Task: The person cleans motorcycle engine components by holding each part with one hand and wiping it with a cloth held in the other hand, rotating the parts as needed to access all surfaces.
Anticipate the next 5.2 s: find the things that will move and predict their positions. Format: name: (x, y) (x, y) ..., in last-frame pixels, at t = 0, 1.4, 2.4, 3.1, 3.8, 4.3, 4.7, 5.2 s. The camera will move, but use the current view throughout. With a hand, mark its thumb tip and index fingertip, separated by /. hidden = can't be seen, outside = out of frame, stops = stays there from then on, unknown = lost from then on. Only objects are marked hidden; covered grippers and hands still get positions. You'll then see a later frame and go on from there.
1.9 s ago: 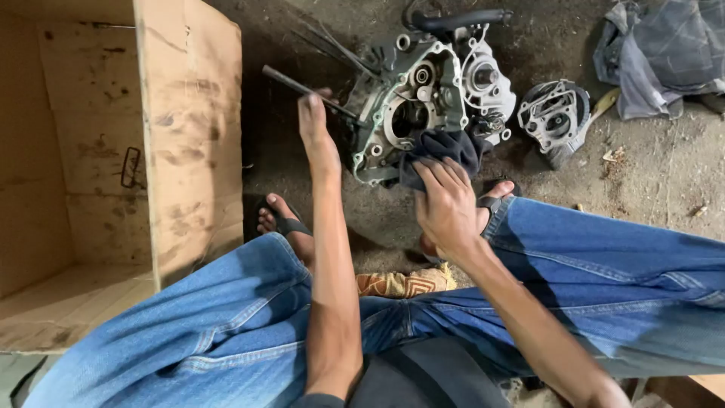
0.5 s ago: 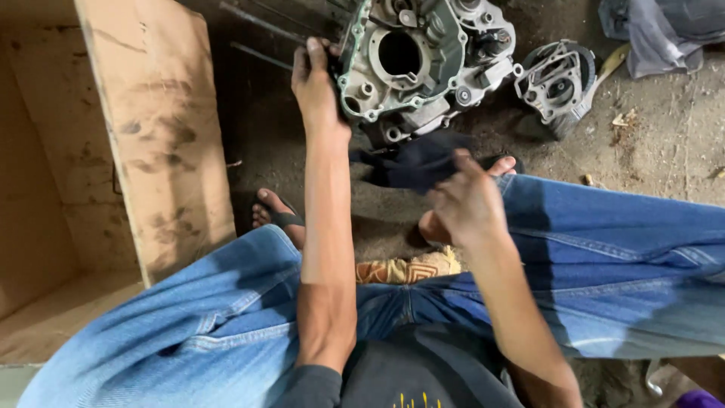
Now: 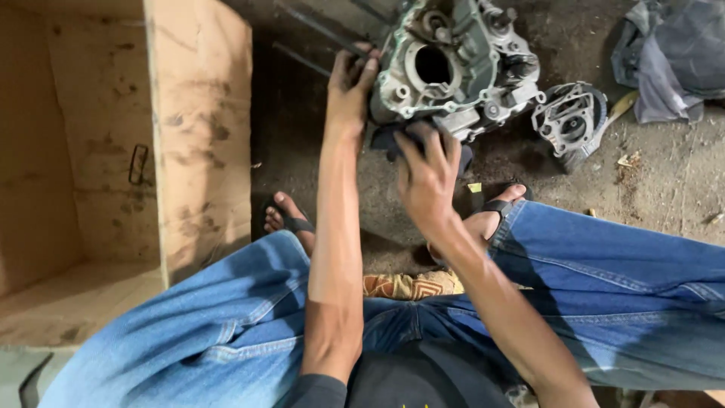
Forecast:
metal engine crankcase with long studs: (447, 70) (448, 77) (451, 78) stops
dark navy cloth: (415, 141) (418, 169) (416, 168) (474, 150) (465, 149) (473, 146) (447, 153) (441, 169)
right hand: (405, 159)/(401, 134) (425, 169)/(433, 165) (415, 173)/(421, 158) (483, 159)/(485, 136) (436, 169)/(438, 155) (464, 147)/(472, 144) (437, 162)/(447, 151) (438, 182)/(442, 172)

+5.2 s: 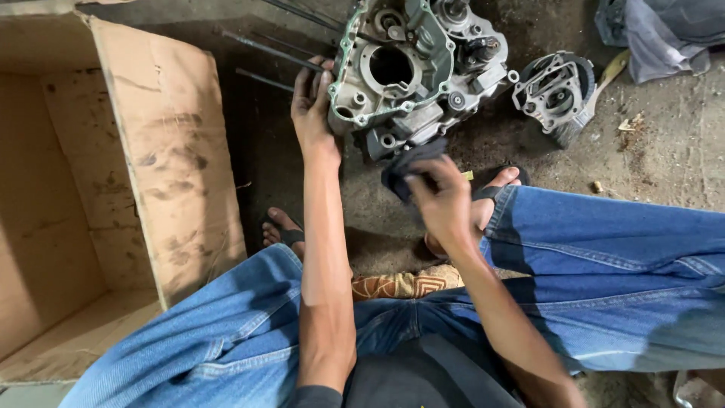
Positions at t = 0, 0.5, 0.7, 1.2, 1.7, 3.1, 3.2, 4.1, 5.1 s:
dark navy cloth: (410, 168) (399, 134) (388, 136) (384, 158) (377, 169) (385, 149) (387, 147) (386, 152) (457, 137)
right hand: (410, 181)/(412, 170) (377, 157)/(382, 130) (380, 159)/(376, 135) (398, 154)/(394, 133) (380, 159)/(369, 144) (390, 155)/(377, 132) (390, 162)/(378, 134) (385, 147)/(378, 129) (534, 96)/(523, 89)

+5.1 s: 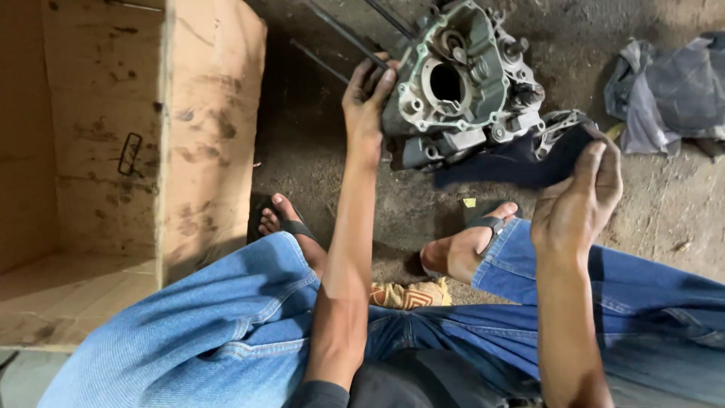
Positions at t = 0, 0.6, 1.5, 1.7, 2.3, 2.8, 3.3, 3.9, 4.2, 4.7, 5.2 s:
dark navy cloth: (515, 162) (454, 161) (436, 180) (431, 177) (437, 160) (435, 153) (408, 221) (427, 202) (499, 164) (423, 151) (455, 144)
left hand: (391, 74)/(383, 56) (389, 74)/(382, 56) (390, 76)/(383, 57) (393, 73)/(384, 57) (360, 83)/(342, 78) (370, 93)/(359, 82) (385, 99)/(360, 78) (391, 102)/(366, 84) (387, 96)/(364, 80) (383, 104)/(362, 84) (386, 102)/(367, 86)
right hand: (599, 143)/(593, 135) (472, 181)/(441, 154) (444, 188)/(452, 182) (434, 179)/(436, 163) (394, 176)/(390, 167) (409, 178)/(387, 163) (457, 178)/(450, 167) (472, 191)/(459, 174) (473, 160)/(480, 139) (443, 160)/(426, 137) (457, 166)/(441, 139)

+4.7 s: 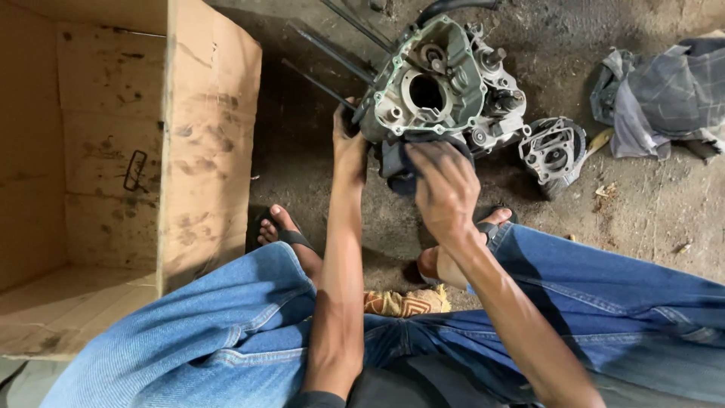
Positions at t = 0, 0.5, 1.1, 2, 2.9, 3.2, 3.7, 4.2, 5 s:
metal engine crankcase with long studs: (439, 96) (442, 98) (449, 93) (440, 97) (438, 102) (442, 105) (436, 100) (457, 98) (469, 97)
dark navy cloth: (410, 161) (441, 154) (412, 118) (416, 137) (414, 197) (354, 197) (414, 209) (432, 155) (485, 156)
left hand: (374, 118)/(354, 98) (376, 115)/(358, 101) (372, 123)/(339, 106) (362, 116)/(358, 99) (362, 118)/(356, 103) (363, 120)/(361, 106) (348, 111)/(342, 100) (382, 85)/(390, 70) (395, 74)/(404, 66)
right hand: (429, 170)/(413, 148) (444, 176)/(427, 150) (368, 137)/(354, 103) (384, 183)/(368, 172) (399, 217)/(398, 207) (377, 181)/(363, 164) (436, 201)/(432, 184) (422, 180)/(426, 158) (483, 162)/(495, 148)

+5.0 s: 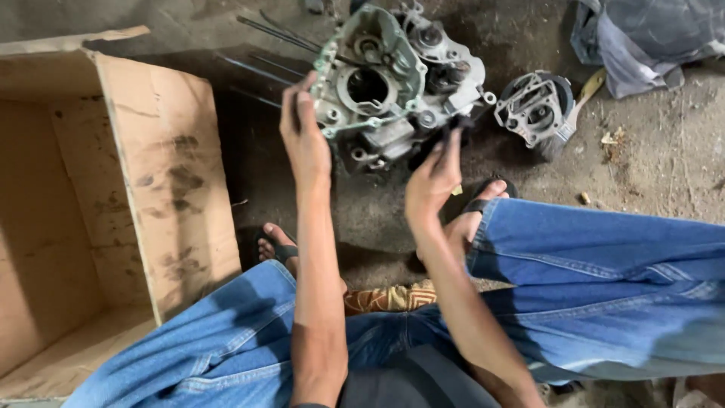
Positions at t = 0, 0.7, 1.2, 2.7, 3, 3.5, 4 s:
metal engine crankcase with long studs: (391, 91) (379, 95) (376, 96) (379, 100) (378, 102) stops
dark navy cloth: (442, 141) (443, 138) (419, 153) (424, 167) (432, 171) (441, 148) (436, 141)
left hand: (304, 94)/(317, 81) (275, 95)/(287, 82) (274, 94)/(287, 81) (282, 99)/(295, 86) (278, 99)/(290, 86) stops

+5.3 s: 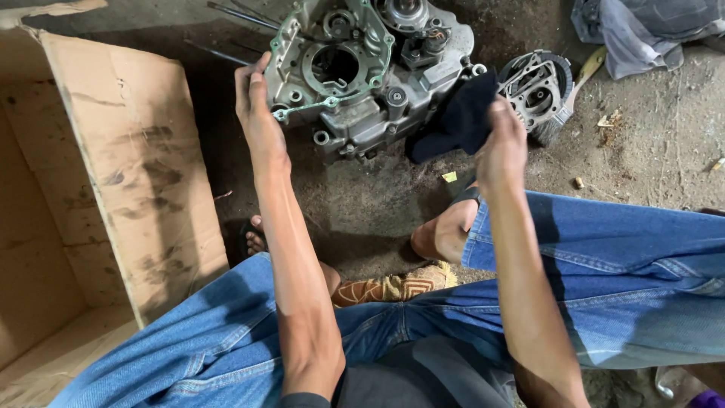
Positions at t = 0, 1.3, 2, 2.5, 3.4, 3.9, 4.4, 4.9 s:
dark navy cloth: (455, 119) (407, 137) (409, 147) (408, 156) (372, 178) (372, 195) (374, 173) (429, 157)
right hand: (495, 104)/(484, 91) (393, 154)/(406, 127) (420, 150)/(431, 131) (430, 150)/(437, 130) (399, 166)/(404, 148) (384, 191)/(382, 173) (370, 193)/(376, 161) (432, 175)/(433, 154)

